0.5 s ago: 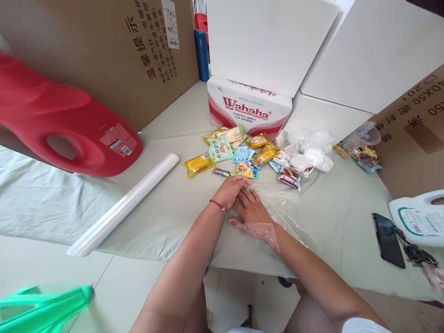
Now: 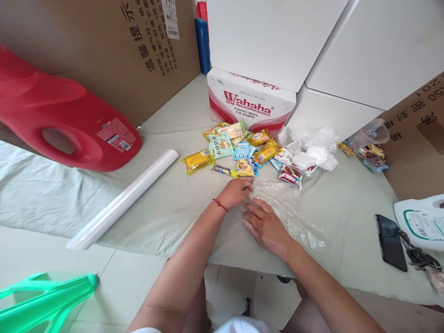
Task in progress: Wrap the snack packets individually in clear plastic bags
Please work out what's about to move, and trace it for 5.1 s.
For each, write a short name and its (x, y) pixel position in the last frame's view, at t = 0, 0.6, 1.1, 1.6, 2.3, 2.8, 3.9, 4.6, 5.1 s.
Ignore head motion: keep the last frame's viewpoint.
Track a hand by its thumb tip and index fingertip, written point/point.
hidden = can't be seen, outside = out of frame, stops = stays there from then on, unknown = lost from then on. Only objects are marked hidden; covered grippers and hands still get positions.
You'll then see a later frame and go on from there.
clear plastic wrap sheet: (284, 211) (276, 231) (258, 245) (265, 231) (265, 229) (265, 232) (269, 226) (261, 231) (266, 228)
left hand: (246, 191)/(254, 192) (253, 193)/(255, 197) (260, 203)/(261, 190) (256, 192)/(255, 180) (250, 189)/(249, 182) (233, 173)/(235, 172) (246, 185)/(249, 183) (254, 191)/(250, 177) (256, 192)/(250, 177)
right hand: (245, 225)/(240, 215) (208, 275)/(210, 244) (258, 212)/(255, 199) (278, 197)/(272, 191) (239, 314)/(231, 300) (238, 213)/(234, 210) (221, 272)/(217, 247) (267, 215)/(265, 196) (271, 177)/(268, 177)

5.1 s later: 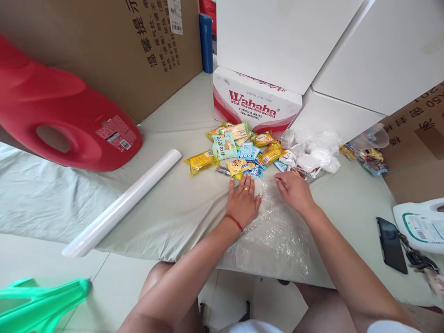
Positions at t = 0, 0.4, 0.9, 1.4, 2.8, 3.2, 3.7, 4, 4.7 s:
clear plastic wrap sheet: (272, 231) (271, 235) (270, 235) (270, 236) (265, 239) (264, 238) (263, 236) (266, 239) (272, 242)
mint green snack packet: (224, 146) (224, 146) (224, 146) (224, 146) (224, 147) (236, 148) (271, 209) (268, 218) (267, 218)
yellow snack packet with black stripe: (237, 166) (237, 166) (237, 166) (238, 166) hidden hidden (270, 172) stops
right hand: (277, 180)/(273, 180) (253, 173)/(255, 163) (257, 175)/(256, 163) (254, 171)/(246, 163) (232, 151)/(237, 146) (234, 149)/(235, 147) (279, 225)/(276, 202) (271, 226)/(271, 201) (273, 182)/(271, 171)

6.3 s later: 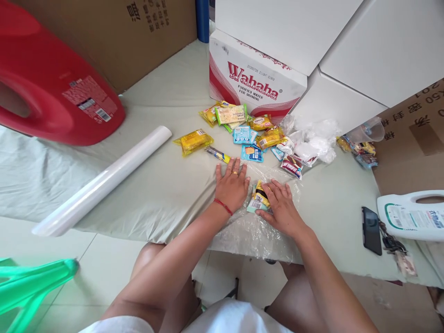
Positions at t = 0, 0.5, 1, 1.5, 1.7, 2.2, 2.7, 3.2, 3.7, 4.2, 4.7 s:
clear plastic wrap sheet: (260, 222) (259, 223) (261, 221) (262, 193) (263, 188) (259, 187) (261, 183) (261, 185) (260, 183) (258, 184) (265, 197)
mint green snack packet: (255, 203) (255, 206) (265, 207) (264, 208) (265, 208) (266, 205) (271, 210) (271, 203) (273, 203) (272, 202) (257, 203)
yellow snack packet with black stripe: (261, 196) (259, 197) (264, 198) (266, 200) (266, 198) (265, 196) (270, 202) (268, 197) (267, 193) (265, 194) (257, 195)
left hand: (249, 178)/(246, 165) (249, 176)/(246, 165) (250, 189)/(262, 187) (246, 200)/(262, 207) (248, 199)/(260, 204) (241, 182)/(239, 172) (266, 200)/(269, 203) (266, 200)/(269, 202) (267, 204)/(271, 203) (266, 203)/(271, 203) (247, 191)/(252, 180)
right hand: (257, 210)/(259, 185) (260, 211)/(259, 187) (264, 263)/(264, 243) (285, 219)/(279, 220) (280, 190)/(279, 194) (273, 188)/(274, 193) (273, 192)/(273, 197) (296, 205)/(293, 195) (273, 173)/(269, 165) (268, 176)/(268, 178) (267, 204)/(255, 195)

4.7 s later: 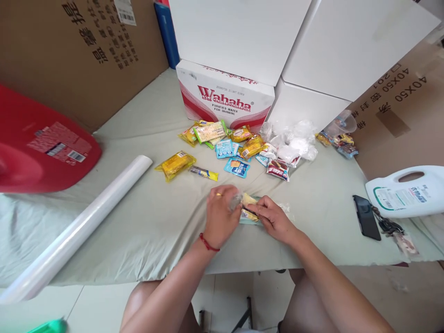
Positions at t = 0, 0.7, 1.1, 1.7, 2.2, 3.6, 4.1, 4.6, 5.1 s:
clear plastic wrap sheet: (255, 205) (254, 207) (268, 206) (264, 205) (262, 195) hidden hidden hidden hidden
mint green snack packet: (250, 213) (247, 213) (260, 214) (260, 207) (262, 194) hidden (334, 150) stops
yellow snack packet with black stripe: (249, 204) (250, 204) (258, 208) (254, 206) hidden hidden hidden hidden hidden
crumpled clear plastic sheet: hidden hidden hidden hidden hidden hidden (300, 135) (285, 139) (275, 135)
left hand: (237, 203)/(240, 192) (245, 198)/(242, 200) (250, 209)/(261, 196) (257, 209)/(252, 203) (264, 224)/(269, 215) (251, 215)/(256, 221) (244, 226)/(253, 231) (248, 225)/(254, 231) (247, 207)/(255, 209)

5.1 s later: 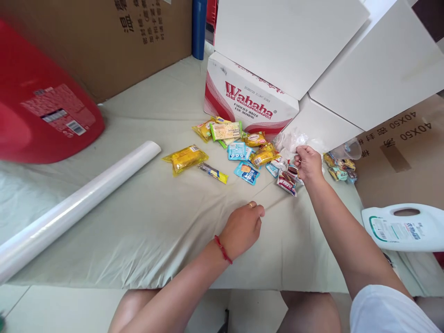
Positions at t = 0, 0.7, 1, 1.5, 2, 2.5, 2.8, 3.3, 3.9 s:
crumpled clear plastic sheet: (291, 148) (268, 180) (272, 184) (275, 190) (285, 193) (254, 181) (248, 175) (252, 179) (269, 198)
small white plastic wad: hidden (247, 182) (255, 192) (249, 190) (241, 211) (249, 210) (263, 203) hidden hidden
left hand: (255, 218)/(263, 221) (259, 185)/(252, 181) (265, 204)/(261, 185) (260, 192)/(245, 183) (262, 188)/(253, 189) (257, 190)/(249, 191) (251, 185)/(247, 186) (247, 180)/(246, 182) (272, 216)/(276, 212)
right hand: (295, 146)/(297, 150) (273, 190)/(275, 194) (277, 193)/(279, 197) (283, 196)/(284, 201) (299, 198)/(300, 203) (272, 202)/(272, 195) (277, 202)/(273, 198) (302, 137)/(305, 130) (280, 208)/(275, 207)

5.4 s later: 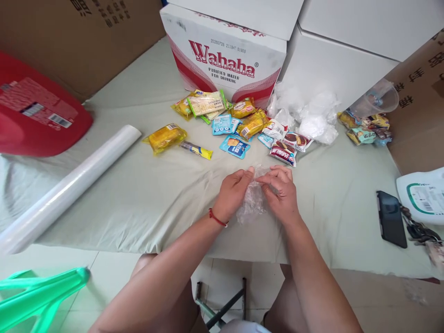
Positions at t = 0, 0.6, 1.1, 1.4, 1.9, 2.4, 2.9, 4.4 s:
crumpled clear plastic sheet: (252, 198) (255, 182) (256, 189) (267, 186) (259, 195) (261, 193) (270, 193) (252, 200)
left hand: (253, 173)/(251, 186) (234, 157)/(232, 172) (246, 168)/(251, 178) (233, 160)/(242, 166) (247, 171)/(247, 176) (242, 170)/(240, 176) (246, 181)/(248, 170) (230, 174)/(244, 175)
right hand: (265, 182)/(255, 180) (299, 168)/(295, 163) (274, 171)/(273, 173) (283, 167)/(283, 172) (274, 173)/(274, 175) (278, 171)/(278, 173) (279, 172)/(278, 175) (280, 170)/(279, 171)

